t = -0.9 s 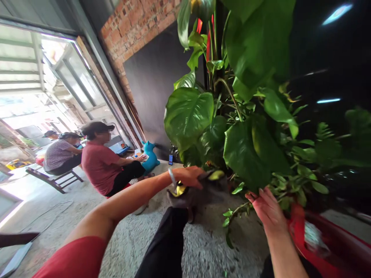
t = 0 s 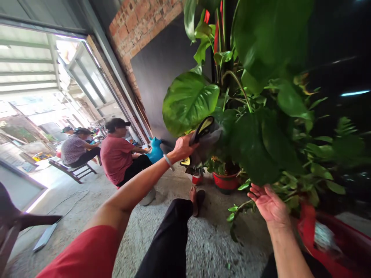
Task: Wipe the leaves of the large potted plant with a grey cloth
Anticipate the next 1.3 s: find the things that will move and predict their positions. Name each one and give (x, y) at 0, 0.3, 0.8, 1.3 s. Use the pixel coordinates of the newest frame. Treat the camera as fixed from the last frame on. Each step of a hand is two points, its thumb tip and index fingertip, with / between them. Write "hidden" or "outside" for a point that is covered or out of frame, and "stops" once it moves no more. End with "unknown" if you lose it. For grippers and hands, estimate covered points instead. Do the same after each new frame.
grey and yellow cloth: (200, 147) (193, 173) (187, 185) (191, 190)
left hand: (198, 149)/(197, 144) (189, 170)/(194, 166) (182, 179)/(184, 177) (188, 187)/(190, 184)
right hand: (264, 187)/(264, 186) (242, 185)/(239, 179) (208, 164)/(206, 163) (212, 169)/(210, 169)

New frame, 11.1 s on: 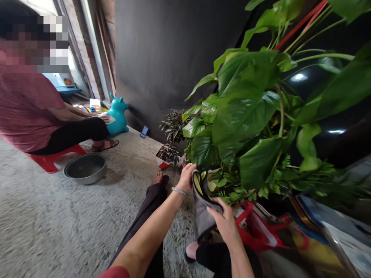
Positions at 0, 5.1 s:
grey and yellow cloth: (203, 207) (199, 187)
right hand: (213, 204)/(212, 199) (204, 184)/(205, 181)

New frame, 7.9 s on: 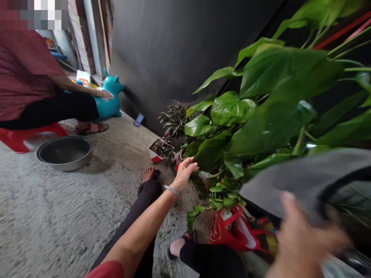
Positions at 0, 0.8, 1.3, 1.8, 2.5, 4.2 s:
grey and yellow cloth: hidden (274, 201) (324, 201) (330, 213) (275, 208) (232, 228)
left hand: (199, 163)/(197, 160) (247, 172)/(243, 153) (260, 190)/(251, 168) (255, 200)/(246, 175) unknown

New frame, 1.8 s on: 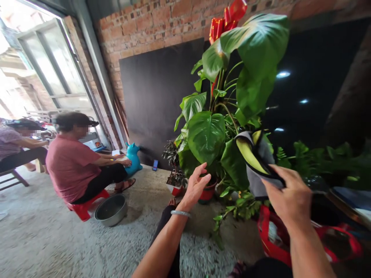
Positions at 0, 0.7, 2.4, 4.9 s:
grey and yellow cloth: (257, 162) (255, 181) (217, 206) (230, 183)
right hand: (265, 180)/(264, 171) (268, 186)/(264, 177) (226, 198)/(223, 193) (231, 192)/(237, 186)

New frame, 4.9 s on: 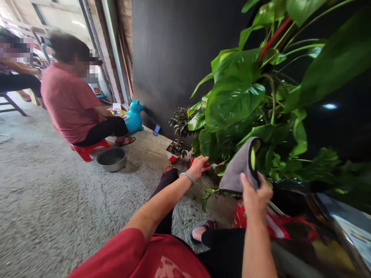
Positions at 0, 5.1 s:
right hand: (241, 177)/(246, 173) (235, 164)/(242, 169)

